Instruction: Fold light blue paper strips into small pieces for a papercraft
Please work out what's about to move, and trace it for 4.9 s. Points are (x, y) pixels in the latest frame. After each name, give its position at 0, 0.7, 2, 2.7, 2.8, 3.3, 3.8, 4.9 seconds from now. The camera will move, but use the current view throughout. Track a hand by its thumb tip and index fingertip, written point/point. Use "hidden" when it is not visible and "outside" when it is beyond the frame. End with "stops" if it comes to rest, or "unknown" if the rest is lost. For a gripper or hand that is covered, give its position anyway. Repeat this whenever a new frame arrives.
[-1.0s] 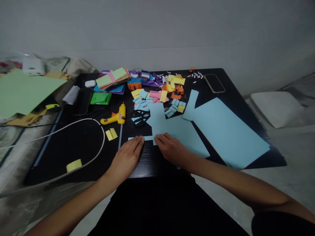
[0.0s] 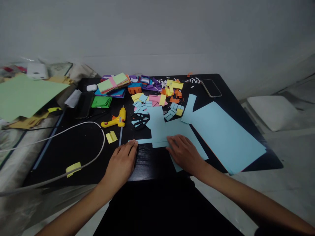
light blue paper strip: (152, 140) (147, 140) (152, 140) (145, 141) (148, 140) (152, 140) (155, 139) (156, 137)
left hand: (133, 151)/(138, 142) (169, 153)/(170, 140) (139, 156)/(135, 143) (138, 154)/(135, 142) (139, 155)/(135, 142) (139, 154)/(135, 143) (141, 142)/(141, 139) (152, 136)/(158, 132)
right hand: (168, 147)/(167, 138) (170, 146)/(166, 139) (170, 146)/(172, 137) (147, 149)/(147, 139) (153, 148)/(152, 139) (173, 141)/(171, 136) (174, 140)/(173, 138) (155, 125)/(153, 124)

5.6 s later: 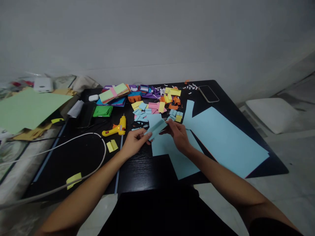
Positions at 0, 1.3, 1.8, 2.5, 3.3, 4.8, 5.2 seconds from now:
light blue paper strip: (157, 128) (154, 137) (154, 136) (154, 136) (154, 136) (148, 129) (150, 129)
left hand: (152, 134)/(150, 140) (152, 134)/(151, 133) (151, 134)/(151, 131) (152, 134)/(151, 132) (153, 134)/(151, 132) (140, 123)/(138, 125) (142, 123)/(141, 126)
right hand: (167, 119)/(160, 126) (153, 135)/(154, 133) (154, 134)/(155, 131) (154, 132)/(156, 128) (155, 132)/(156, 128) (157, 129)/(161, 126) (156, 130)/(159, 124)

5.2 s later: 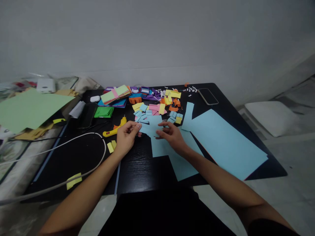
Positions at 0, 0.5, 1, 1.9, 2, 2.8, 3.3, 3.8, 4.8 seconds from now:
light blue paper strip: (150, 130) (151, 128) (150, 129) (152, 132) (150, 136) (147, 152) (148, 151) (152, 153) (155, 145)
left hand: (143, 124)/(141, 127) (144, 125)/(143, 128) (143, 125)/(142, 127) (145, 133)/(142, 136) (148, 136)/(145, 139) (153, 138)/(149, 140) (151, 138)/(149, 140) (151, 138)/(150, 140) (150, 136)/(151, 133)
right hand: (156, 131)/(159, 126) (160, 132)/(159, 128) (156, 128)/(158, 136) (160, 125)/(161, 129) (157, 129)/(158, 134) (151, 140)/(153, 142) (158, 141)/(158, 143) (153, 140)/(155, 143) (156, 136)/(153, 133)

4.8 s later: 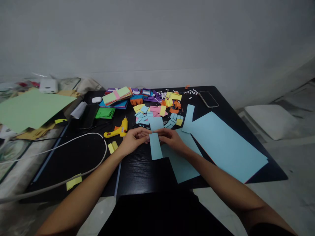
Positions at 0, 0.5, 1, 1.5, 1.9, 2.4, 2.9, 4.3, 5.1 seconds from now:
light blue paper strip: (156, 146) (155, 139) (154, 135) (154, 136) (154, 136) (153, 135) (152, 132) stops
left hand: (151, 138)/(152, 134) (153, 137)/(150, 136) (154, 137)/(152, 132) (153, 137)/(155, 135) (151, 134)/(150, 134) (149, 131)/(148, 131) (145, 126)/(144, 129) (145, 127)/(145, 130) (147, 128)/(145, 132)
right hand: (156, 138)/(153, 134) (155, 136)/(157, 139) (155, 138)/(155, 134) (155, 137)/(155, 134) (154, 137)/(155, 131) (155, 135)/(156, 132) (158, 132)/(159, 131) (159, 130)/(159, 131) (159, 129)/(161, 131)

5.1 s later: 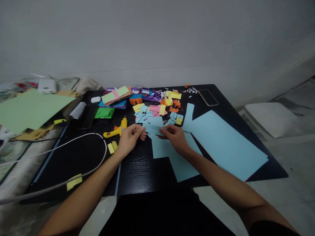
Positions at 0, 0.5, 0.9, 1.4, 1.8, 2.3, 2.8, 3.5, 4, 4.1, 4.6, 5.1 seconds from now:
light blue paper strip: (153, 130) (155, 139) (154, 137) (154, 138) (154, 137) (156, 141) (152, 142) (150, 154) (152, 151) (152, 150) (151, 147) (152, 151)
left hand: (147, 128)/(144, 131) (153, 134)/(151, 137) (153, 135)/(150, 138) (152, 134)/(149, 138) (151, 134)/(149, 138) (152, 135)/(150, 138) (152, 134)/(152, 132) (153, 150)/(150, 152) (154, 147)/(151, 151) (154, 145)/(152, 149) (153, 143)/(151, 146) (153, 151)/(149, 153)
right hand: (159, 129)/(160, 130) (151, 140)/(166, 143) (151, 143)/(164, 144) (150, 145)/(164, 144) (151, 141)/(164, 142) (157, 131)/(153, 139) (153, 137)/(153, 134) (153, 152)/(154, 152) (153, 148)/(154, 150) (153, 146)/(155, 149) (154, 147)/(155, 148) (154, 152)/(162, 154)

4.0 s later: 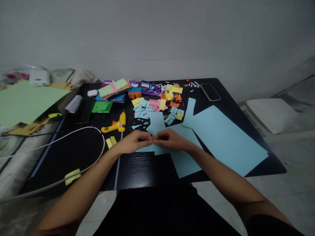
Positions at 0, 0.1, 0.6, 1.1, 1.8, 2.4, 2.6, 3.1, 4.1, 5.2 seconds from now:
light blue paper strip: (152, 147) (152, 145) (151, 142) (152, 147) (149, 140) (143, 135) (143, 135) (151, 137) (169, 119) (169, 122)
black-handled scissors: (142, 123) (142, 123) (142, 123) (142, 123) (142, 123) (142, 123) (142, 123) (142, 123) (137, 107) (152, 124)
left hand: (154, 142)/(151, 146) (154, 141)/(152, 145) (153, 138)/(150, 142) (152, 146)/(148, 149) (153, 138)/(148, 142) (149, 132)/(146, 137) (151, 131)/(147, 136) (152, 128)/(153, 133) (132, 119)/(126, 115) (141, 135)/(137, 135)
right hand: (153, 143)/(154, 146) (153, 141)/(154, 144) (154, 142)/(155, 143) (154, 148)/(162, 150) (153, 140)/(158, 143) (155, 131)/(162, 137) (158, 126)/(160, 131) (154, 133)/(158, 133) (167, 119)/(171, 114) (168, 119)/(167, 116)

